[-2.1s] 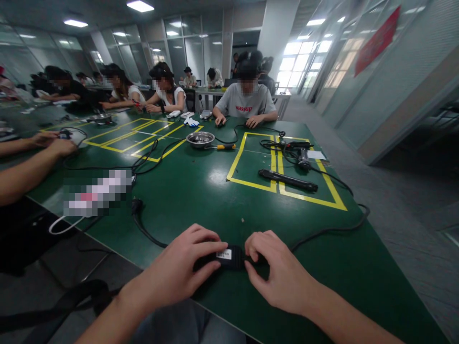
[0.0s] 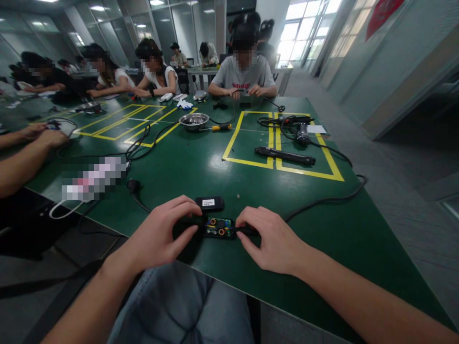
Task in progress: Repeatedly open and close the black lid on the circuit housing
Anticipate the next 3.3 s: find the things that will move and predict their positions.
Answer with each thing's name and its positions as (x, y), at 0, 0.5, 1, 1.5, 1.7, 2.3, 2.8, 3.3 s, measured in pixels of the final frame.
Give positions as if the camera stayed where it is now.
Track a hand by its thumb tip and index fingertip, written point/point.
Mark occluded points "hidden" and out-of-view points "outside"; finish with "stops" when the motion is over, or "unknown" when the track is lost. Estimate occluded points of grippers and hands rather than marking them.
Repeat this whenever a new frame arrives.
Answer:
black lid with white label: (209, 204) (209, 204) (210, 205) (212, 213) (208, 212) (223, 228) (214, 201) (214, 201)
left hand: (197, 223)/(205, 219) (193, 223)/(204, 224) (205, 212)/(212, 208) (210, 217)/(219, 211) (206, 214)/(213, 208) (217, 236)/(231, 229) (210, 206)/(211, 201) (204, 238)/(210, 229)
right hand: (242, 233)/(238, 234) (242, 232)/(238, 234) (241, 231)/(240, 237) (243, 234)/(242, 237) (242, 234)/(242, 237) (240, 232)/(243, 236) (241, 233)/(239, 234) (231, 241)/(229, 229)

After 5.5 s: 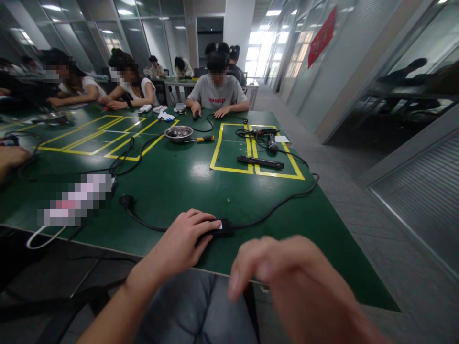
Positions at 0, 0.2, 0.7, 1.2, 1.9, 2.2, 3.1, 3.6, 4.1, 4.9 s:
black lid with white label: (219, 226) (218, 225) (216, 225) (210, 210) (209, 212) (209, 212) (197, 209) (216, 223) (217, 221) (211, 207)
left hand: (210, 234)/(224, 228) (210, 233)/(223, 226) (212, 233)/(222, 227) (204, 215)/(208, 214) (200, 233)/(203, 229) (195, 229)/(201, 231) (197, 216)/(205, 207) (212, 229)/(225, 221) (214, 224)/(221, 217) (200, 231)/(206, 219)

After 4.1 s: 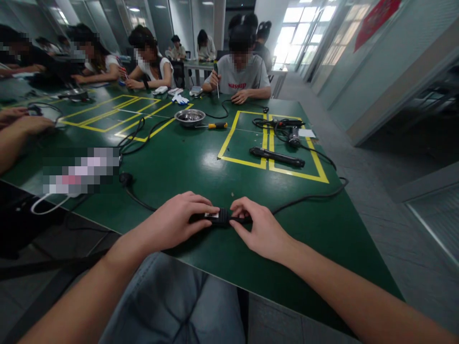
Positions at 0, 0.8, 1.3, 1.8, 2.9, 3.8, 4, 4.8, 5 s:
black lid with white label: (215, 215) (211, 198) (211, 198) (211, 198) (216, 217) (211, 196) stops
left hand: (211, 217)/(221, 211) (197, 222)/(205, 210) (191, 217)/(193, 222) (194, 219)/(194, 224) (214, 224)/(223, 218) (209, 200)/(215, 196) (201, 216)/(207, 204) (193, 220)/(194, 225) (205, 203)/(213, 201)
right hand: (233, 222)/(230, 214) (226, 226)/(222, 216) (235, 219)/(232, 225) (235, 219)/(234, 225) (234, 221)/(232, 224) (232, 221)/(227, 217) (227, 225)/(221, 214) (235, 221)/(234, 226) (235, 221)/(234, 225)

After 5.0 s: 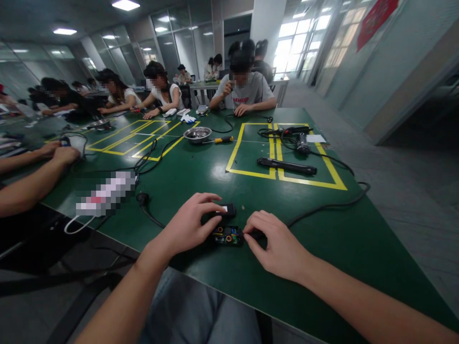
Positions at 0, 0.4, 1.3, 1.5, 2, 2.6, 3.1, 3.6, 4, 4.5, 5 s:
black lid with white label: (222, 210) (225, 232) (224, 209) (224, 209) (224, 209) (229, 235) (222, 212) (224, 214) (224, 214) (225, 214) (230, 235)
left hand: (217, 216)/(225, 215) (223, 239)/(235, 230) (216, 228)/(219, 223) (214, 241)/(219, 229) (207, 233)/(207, 241) (222, 240)/(236, 230) (219, 223)/(220, 217) (214, 242)/(219, 228) (214, 241)/(219, 232) (220, 219)/(228, 212) (226, 245)/(238, 233)
right hand: (249, 235)/(248, 240) (249, 239)/(246, 232) (237, 242)/(235, 232) (237, 243)/(234, 233) (249, 233)/(249, 240) (255, 243)/(250, 234) (250, 239)/(252, 236) (242, 243)/(238, 235) (242, 242)/(239, 234) (251, 238)/(249, 238) (254, 243)/(250, 235)

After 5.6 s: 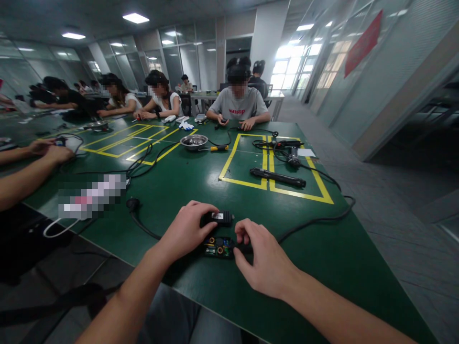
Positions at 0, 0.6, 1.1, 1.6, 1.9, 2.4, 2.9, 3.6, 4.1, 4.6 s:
black lid with white label: (219, 218) (218, 218) (218, 218) (218, 218) (218, 218) (218, 218) (218, 218) (219, 219) (222, 247) (220, 248)
left hand: (213, 223)/(220, 216) (204, 251)/(207, 236) (211, 258)/(212, 240) (210, 257)/(212, 238) (210, 257)/(212, 238) (211, 258)/(212, 241) (207, 255)/(209, 238) (216, 227)/(226, 216) (214, 257)/(231, 245) (210, 257)/(227, 248)
right hand: (239, 250)/(236, 241) (231, 258)/(227, 244) (233, 258)/(226, 244) (233, 258)/(226, 244) (232, 258)/(225, 243) (233, 259)/(226, 243) (236, 255)/(229, 241) (245, 250)/(243, 253) (244, 254)/(243, 251) (242, 257)/(241, 252)

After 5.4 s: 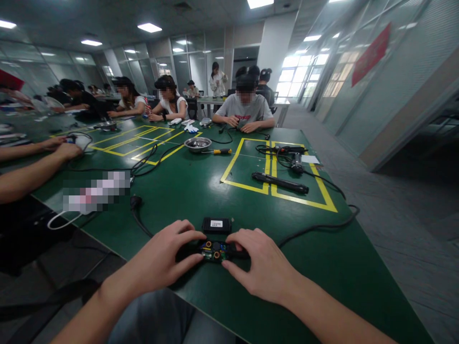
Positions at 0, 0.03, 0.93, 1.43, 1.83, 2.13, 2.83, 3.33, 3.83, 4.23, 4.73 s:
black lid with white label: (217, 225) (217, 225) (216, 225) (220, 247) (216, 227) (217, 226) (217, 227) (220, 245) (219, 227) stops
left hand: (200, 253)/(208, 242) (200, 253)/(209, 242) (215, 231)/(223, 224) (211, 249)/(224, 246) (209, 234)/(213, 232) (204, 256)/(210, 241) (213, 230)/(221, 225) (214, 253)/(227, 248) (211, 231)/(216, 230) (206, 255)/(212, 244) (203, 240)/(202, 249)
right hand: (228, 263)/(226, 248) (228, 263)/(226, 249) (241, 258)/(242, 255) (242, 258)/(241, 254) (228, 261)/(225, 247) (226, 260)/(223, 245) (240, 247)/(239, 247) (243, 256)/(240, 249) (233, 254)/(230, 243) (231, 258)/(229, 248) (239, 250)/(241, 256)

